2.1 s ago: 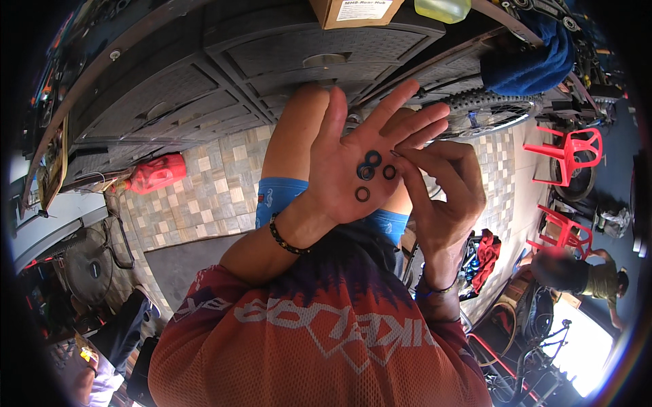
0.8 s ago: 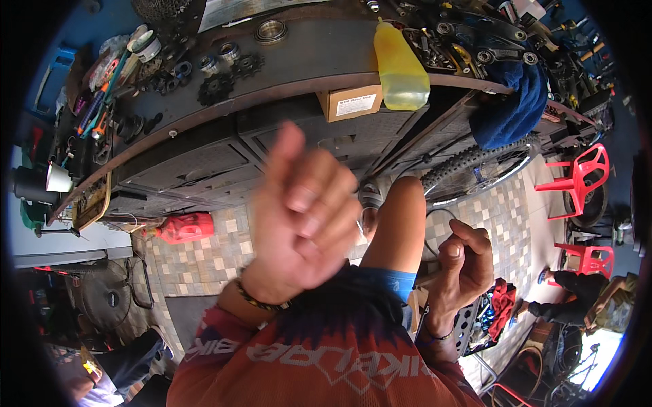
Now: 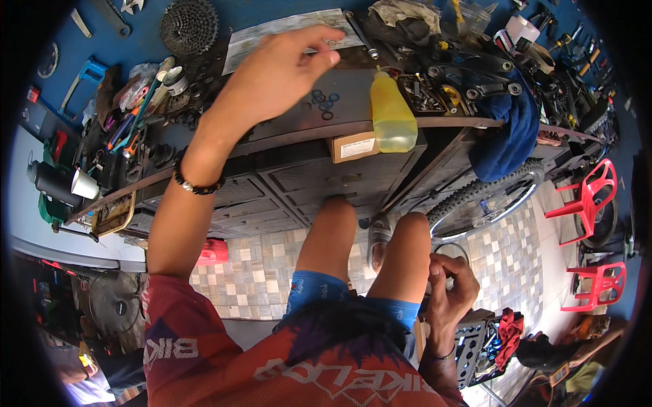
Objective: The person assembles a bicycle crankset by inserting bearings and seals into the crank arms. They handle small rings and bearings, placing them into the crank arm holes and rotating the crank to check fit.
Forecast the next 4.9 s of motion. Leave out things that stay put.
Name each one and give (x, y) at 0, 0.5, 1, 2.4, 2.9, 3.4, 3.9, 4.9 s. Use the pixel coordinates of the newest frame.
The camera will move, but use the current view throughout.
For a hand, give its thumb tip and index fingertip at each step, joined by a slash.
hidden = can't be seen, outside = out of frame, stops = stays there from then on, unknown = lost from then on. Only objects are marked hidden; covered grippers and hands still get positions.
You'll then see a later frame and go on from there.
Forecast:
black forked crank linkage with bearings: (476, 77) (476, 77) (476, 77) outside (364, 183) (374, 222) (379, 226) (371, 223)
small blue bearing seal ring: hidden hidden hidden hidden (449, 213) (444, 216) (437, 220) (415, 212)
left hand: (332, 58)/(337, 40) (269, 173)/(294, 182) (300, 240)/(312, 247) outside (340, 228)/(348, 142) (374, 280)/(337, 150) (383, 281)/(337, 153) (379, 276)/(338, 151)
right hand: (431, 262)/(435, 257) (349, 84)/(344, 75) (312, 100)/(316, 89) (478, 190)/(483, 186) (448, 215)/(462, 210) (423, 232)/(444, 223) (422, 228)/(444, 221) (413, 216)/(435, 203)

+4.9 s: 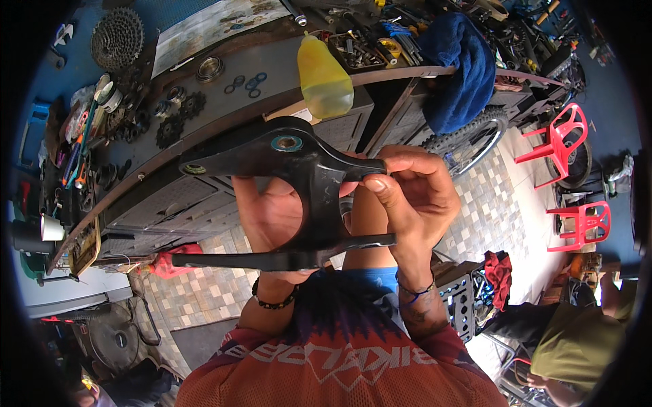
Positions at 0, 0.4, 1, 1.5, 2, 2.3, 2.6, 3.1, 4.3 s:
left hand: (328, 260)/(263, 129) (327, 267)/(256, 130) (333, 259)/(259, 137) (342, 270)/(265, 137) (265, 240)/(283, 137) (335, 270)/(261, 135) (322, 255)/(248, 134) (327, 254)/(254, 137) (331, 281)/(271, 140)
right hand: (363, 183)/(386, 165) (363, 183)/(380, 163) (356, 181)/(371, 154) (366, 177)/(376, 153) stops

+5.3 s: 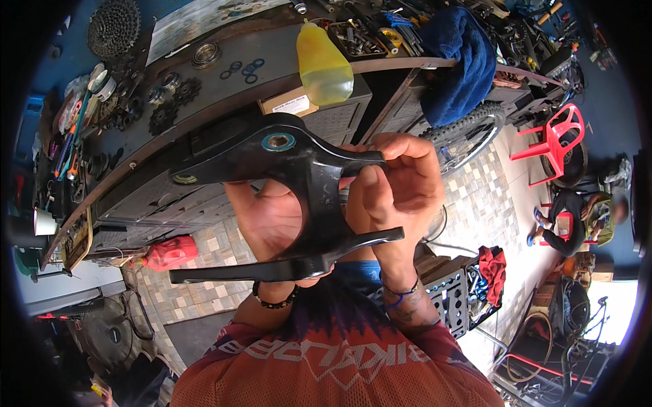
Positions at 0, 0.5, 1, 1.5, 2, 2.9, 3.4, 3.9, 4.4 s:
black forked crank linkage with bearings: (322, 201) (311, 195) (317, 211) (333, 219) (335, 219) (333, 224) (346, 238) (356, 242) (340, 234)
left hand: (338, 269)/(264, 123) (335, 276)/(270, 125) (329, 271)/(274, 131) (329, 271)/(293, 138) (321, 267)/(285, 143) (305, 269)/(258, 163) (316, 266)/(266, 167) (327, 264)/(287, 164) (293, 267)/(248, 178)
right hand: (354, 172)/(380, 146) (360, 168)/(377, 141) (368, 164)/(380, 142) (371, 159)/(388, 142) (365, 164)/(378, 146) (358, 156)/(376, 144) (365, 164)/(384, 153) (371, 174)/(393, 168) (375, 165)/(401, 165)

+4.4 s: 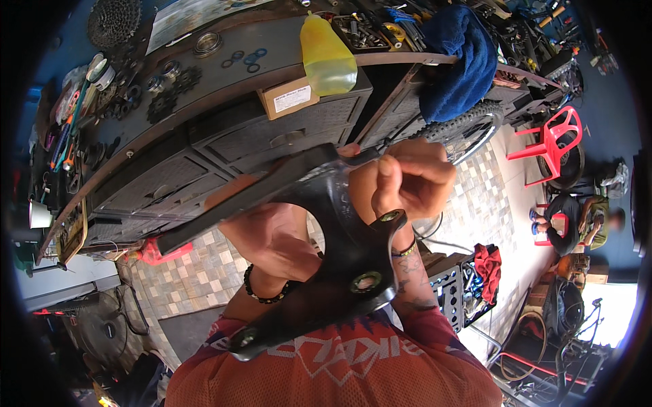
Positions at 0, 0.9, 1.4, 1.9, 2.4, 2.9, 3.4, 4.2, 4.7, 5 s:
black forked crank linkage with bearings: (342, 229) (332, 243) (339, 258) (345, 267) (347, 269) (349, 255) (345, 246) (261, 147) (266, 157) (285, 175)
small blue bearing seal ring: hidden hidden hidden hidden hidden hidden hidden (319, 144) (335, 152) (332, 152)
left hand: (295, 262)/(249, 170) (305, 275)/(253, 180) (324, 298)/(276, 180) (340, 295)/(267, 184) (345, 284)/(272, 192) (354, 285)/(287, 188) (342, 267)/(307, 150) (197, 182)/(259, 118) (204, 207)/(277, 132) (248, 230)/(272, 137)
right hand: (377, 161)/(403, 162) (386, 186)/(367, 169) (409, 200)/(375, 173) (402, 211)/(372, 175) (400, 204)/(377, 172) (412, 213)/(381, 170) (404, 211)/(379, 170) (412, 241)/(369, 171) (328, 170)/(343, 142) (331, 163)/(345, 149)

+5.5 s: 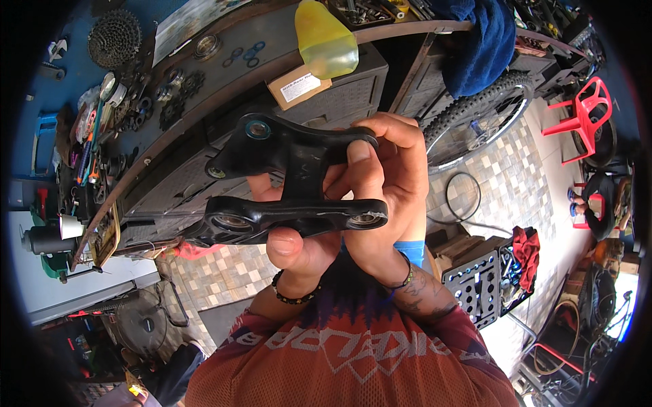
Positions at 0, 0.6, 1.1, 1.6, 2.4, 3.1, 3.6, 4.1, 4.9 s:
black forked crank linkage with bearings: (302, 175) (264, 158) (250, 155) (265, 168) (230, 166) (241, 189) (217, 189) (189, 173) (174, 188)
small blue bearing seal ring: (335, 137) (327, 137) (315, 127) hidden hidden hidden hidden hidden hidden
small blue bearing seal ring: hidden hidden hidden hidden hidden hidden (278, 43) (277, 88) (282, 96)
left hand: (280, 244)/(269, 132) (198, 223)/(277, 134) (191, 204)/(297, 135) (238, 221)/(262, 136) (224, 188)/(270, 163) (255, 226)/(229, 165) (221, 225)/(216, 178) (197, 197)/(183, 173) (193, 208)/(171, 186)
right hand: (348, 145)/(354, 131) (330, 171)/(359, 124) (329, 193)/(325, 140) (355, 195)/(331, 149) (472, 66)/(478, 70) (365, 21)/(361, 7) (280, 43)/(280, 33) (281, 96)/(271, 77) (281, 113)/(280, 96)

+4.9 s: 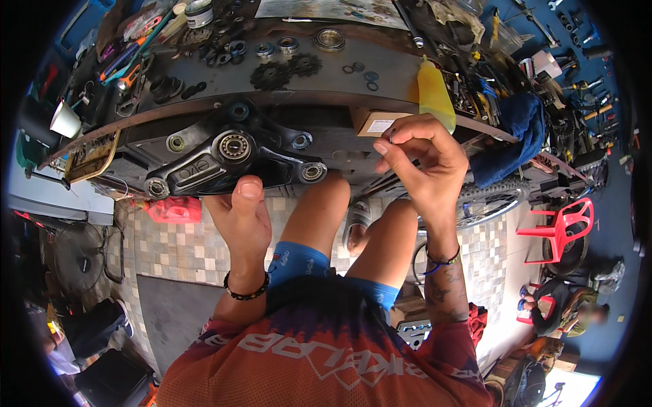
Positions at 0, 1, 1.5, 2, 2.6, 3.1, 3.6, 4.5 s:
black forked crank linkage with bearings: (234, 150) (241, 158) (249, 158) (254, 159) (254, 163) (261, 163) (257, 152) (321, 177)
small blue bearing seal ring: (391, 132) (378, 113) (387, 108) (390, 105) (388, 106) (385, 107) (382, 137) (376, 196)
left hand: (251, 183)/(227, 146) (246, 188)/(229, 151) (252, 189)/(233, 153) (267, 187)/(245, 155) (267, 191)/(247, 156) (267, 193)/(253, 155) (247, 180)/(257, 147) (283, 199)/(300, 129)
right hand: (381, 143)/(391, 131) (383, 121)/(383, 114) (387, 111)/(400, 103) (389, 112)/(403, 104) (389, 111)/(400, 101) (388, 113)/(391, 106) (388, 114)/(392, 111) (383, 200)/(381, 192)

